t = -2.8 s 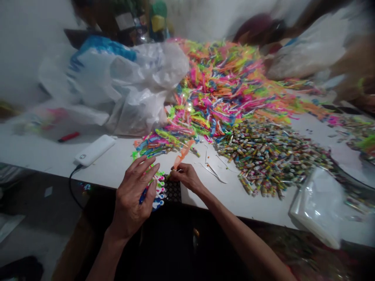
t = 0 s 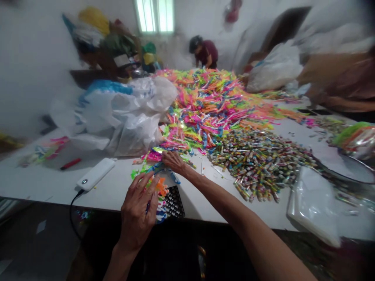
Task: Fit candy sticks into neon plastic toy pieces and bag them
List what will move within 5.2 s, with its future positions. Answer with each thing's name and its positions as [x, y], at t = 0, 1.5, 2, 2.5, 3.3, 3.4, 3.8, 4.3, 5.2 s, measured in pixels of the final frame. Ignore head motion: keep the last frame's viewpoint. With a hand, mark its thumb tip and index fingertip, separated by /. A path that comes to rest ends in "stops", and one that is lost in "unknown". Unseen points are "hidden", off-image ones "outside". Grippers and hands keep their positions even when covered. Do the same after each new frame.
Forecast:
black perforated holder tray: [173, 203] [173, 200] [172, 206] [171, 201] [173, 196] [172, 197] [170, 195] stops
lime green toy glasses: hidden [184, 156] [186, 176] [191, 188] [153, 186] [156, 184] hidden hidden hidden
blue toy glasses: hidden [154, 170] [154, 170] [154, 170] [154, 170] [154, 170] [161, 166] [177, 169] [169, 180]
left hand: [155, 192]/[161, 175] [162, 190]/[166, 179] [157, 191]/[162, 181] [160, 190]/[164, 181] [149, 192]/[151, 188] [150, 192]/[151, 187] [158, 182]/[159, 177] [158, 180]/[158, 171] [158, 177]/[159, 171]
right hand: [169, 159]/[162, 160] [180, 188]/[175, 174] [190, 191]/[190, 191] [180, 202]/[177, 198] [159, 173]/[150, 163] [146, 177]/[140, 162] [171, 169]/[169, 162] [193, 174]/[193, 163] [190, 192]/[190, 193]

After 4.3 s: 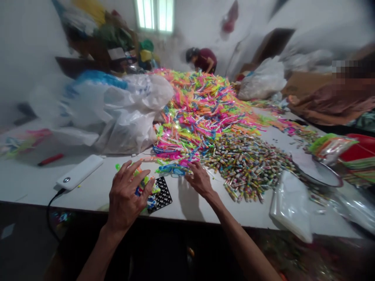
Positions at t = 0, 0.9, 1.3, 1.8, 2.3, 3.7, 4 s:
blue toy glasses: [172, 169] [164, 180] [173, 174] [138, 180] hidden hidden hidden
pink toy glasses: hidden hidden hidden hidden [183, 163] [170, 229] [137, 231]
right hand: [186, 176]/[186, 164] [182, 193]/[182, 194] [164, 195]/[164, 193] [163, 200]/[156, 182] [190, 171]/[186, 170] [163, 199]/[164, 201] [162, 201]/[163, 203]

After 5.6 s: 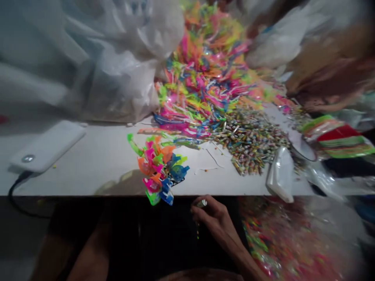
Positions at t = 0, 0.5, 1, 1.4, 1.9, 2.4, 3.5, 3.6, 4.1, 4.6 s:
pink toy glasses: hidden hidden [116, 210] [163, 237] [197, 220] [205, 225] [191, 159] [192, 158] [195, 157] [203, 158]
right hand: [195, 207]/[195, 210] [196, 210]/[197, 212] [186, 220]/[188, 219] [191, 218]/[192, 222] [212, 227]/[210, 225] [217, 231]/[214, 226] [184, 185]/[183, 187] [183, 184]/[181, 183] [186, 181]/[185, 181] [190, 179]/[188, 181]

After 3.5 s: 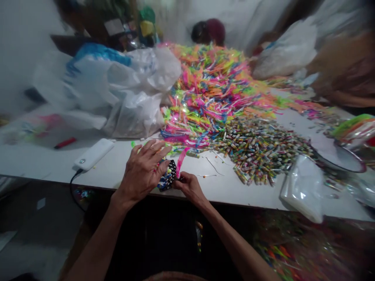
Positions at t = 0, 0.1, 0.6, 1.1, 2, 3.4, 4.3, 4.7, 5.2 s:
pink toy glasses: [181, 161] [182, 160] [187, 160] [193, 161] [193, 141] hidden [170, 168] stops
lime green toy glasses: hidden hidden [173, 149] [173, 149] [173, 149] [173, 149] [179, 161] [186, 159] [183, 164]
left hand: [167, 162]/[173, 150] [164, 159]/[170, 156] [164, 155]/[163, 162] [161, 156]/[162, 157] [165, 155]/[167, 146] [162, 149]/[166, 154] [171, 158]/[169, 160] stops
right hand: [175, 182]/[175, 184] [174, 181]/[173, 181] [178, 180]/[178, 180] [180, 177]/[180, 180] [185, 159]/[185, 162] unknown

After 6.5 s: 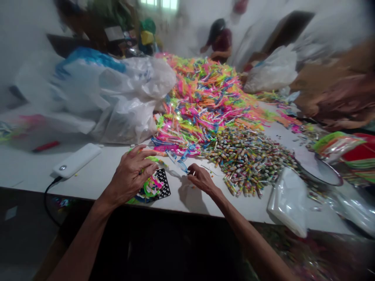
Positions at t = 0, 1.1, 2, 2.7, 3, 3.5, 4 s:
black perforated holder tray: [161, 183] [161, 181] [151, 183] [151, 181] [150, 181] [151, 179] [154, 177]
lime green toy glasses: [155, 160] [155, 160] [154, 152] [137, 151] hidden hidden hidden
orange toy glasses: hidden [149, 143] [149, 143] [149, 143] [149, 147] [152, 146] [149, 131]
left hand: [157, 166]/[160, 168] [155, 174]/[154, 179] [143, 174]/[145, 170] [142, 176]/[152, 166] [141, 175]/[147, 175] [142, 174]/[148, 175] [143, 174]/[150, 162]
right hand: [191, 176]/[189, 172] [163, 200]/[157, 176] [160, 174]/[161, 173] [155, 183]/[150, 182] [168, 157]/[163, 155] [159, 173]/[160, 175] [154, 178]/[152, 181]

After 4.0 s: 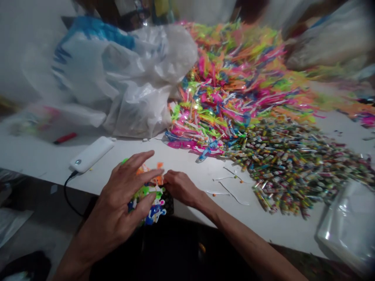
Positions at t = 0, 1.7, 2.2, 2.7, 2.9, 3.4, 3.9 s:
black perforated holder tray: [167, 199] [170, 181] [163, 193] [164, 201] [166, 200] [169, 198] [165, 201]
orange toy glasses: hidden [157, 151] [135, 162] hidden hidden hidden hidden
blue toy glasses: [209, 151] [184, 165] [168, 165] [151, 179] hidden hidden hidden
pink toy glasses: hidden [206, 150] [206, 150] [205, 152] [200, 162] [183, 153] [156, 182]
left hand: [152, 193]/[162, 176] [140, 182]/[142, 176] [143, 183]/[148, 167] [152, 183]/[161, 167] [156, 177]/[162, 164] [156, 174]/[162, 163] [157, 177]/[168, 159]
right hand: [167, 183]/[165, 186] [174, 176]/[173, 175] [166, 178]/[166, 179] [217, 157]/[211, 154] [223, 160]/[216, 158] [175, 170]/[175, 171] [179, 168]/[175, 165]

